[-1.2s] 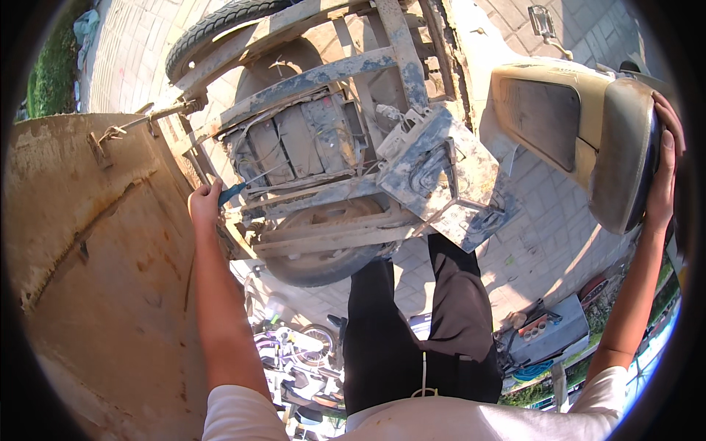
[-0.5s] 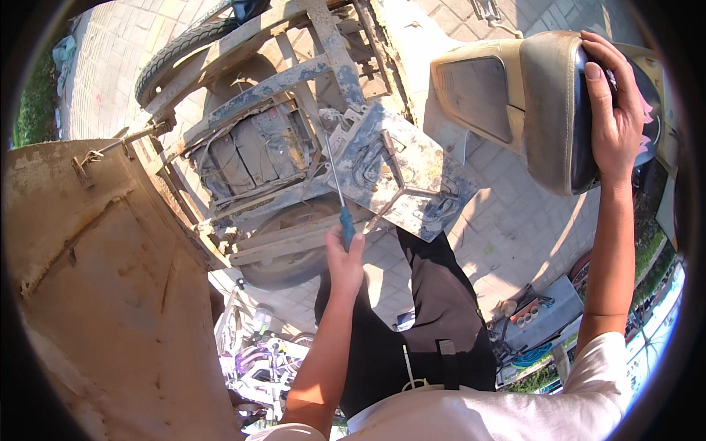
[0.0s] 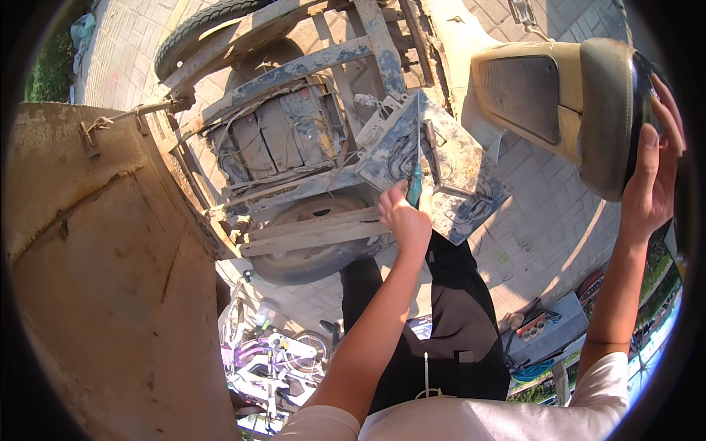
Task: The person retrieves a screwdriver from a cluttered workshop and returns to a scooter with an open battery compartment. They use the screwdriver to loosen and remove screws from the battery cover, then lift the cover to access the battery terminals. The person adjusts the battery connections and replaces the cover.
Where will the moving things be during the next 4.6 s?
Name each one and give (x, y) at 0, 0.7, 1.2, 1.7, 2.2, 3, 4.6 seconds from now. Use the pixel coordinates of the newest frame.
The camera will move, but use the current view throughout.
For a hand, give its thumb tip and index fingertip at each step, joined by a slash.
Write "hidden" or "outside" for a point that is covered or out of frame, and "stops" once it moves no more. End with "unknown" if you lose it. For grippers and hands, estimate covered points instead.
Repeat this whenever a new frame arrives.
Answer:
dusty teal battery with wires: (280, 138) (280, 138) (274, 134) (271, 137) (263, 150) (384, 300) (533, 205)
left hand: (425, 193)/(402, 182) (209, 155)/(226, 157) (213, 134)/(229, 154) (207, 124)/(222, 148) (160, 172)/(182, 199) (270, 382)/(306, 395) (527, 272)/(518, 256)
right hand: (651, 115)/(652, 76) (280, 153)/(277, 166) (260, 168)/(265, 179) (250, 164)/(256, 176) (227, 213)/(235, 222) (381, 383)/(390, 384) (540, 255)/(538, 252)

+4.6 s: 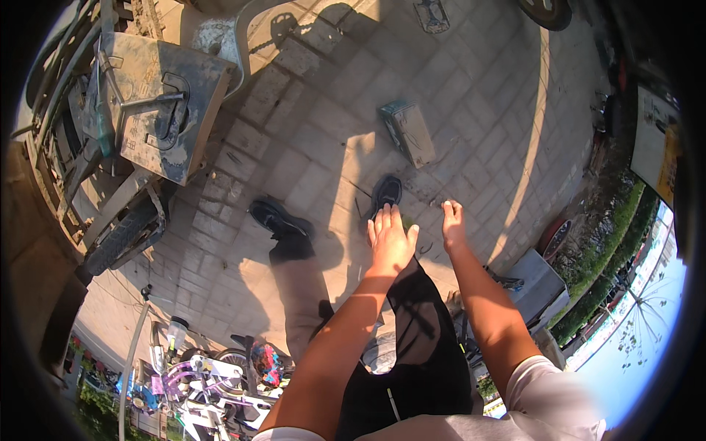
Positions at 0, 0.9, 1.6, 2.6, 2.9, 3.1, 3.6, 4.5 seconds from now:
left hand: (415, 227)/(393, 206) (123, 250)/(128, 244) (87, 109)/(87, 123) (92, 100)/(83, 128) (103, 109)/(85, 127) (102, 109)/(85, 126) (101, 114)/(85, 126) (100, 118)/(90, 128)

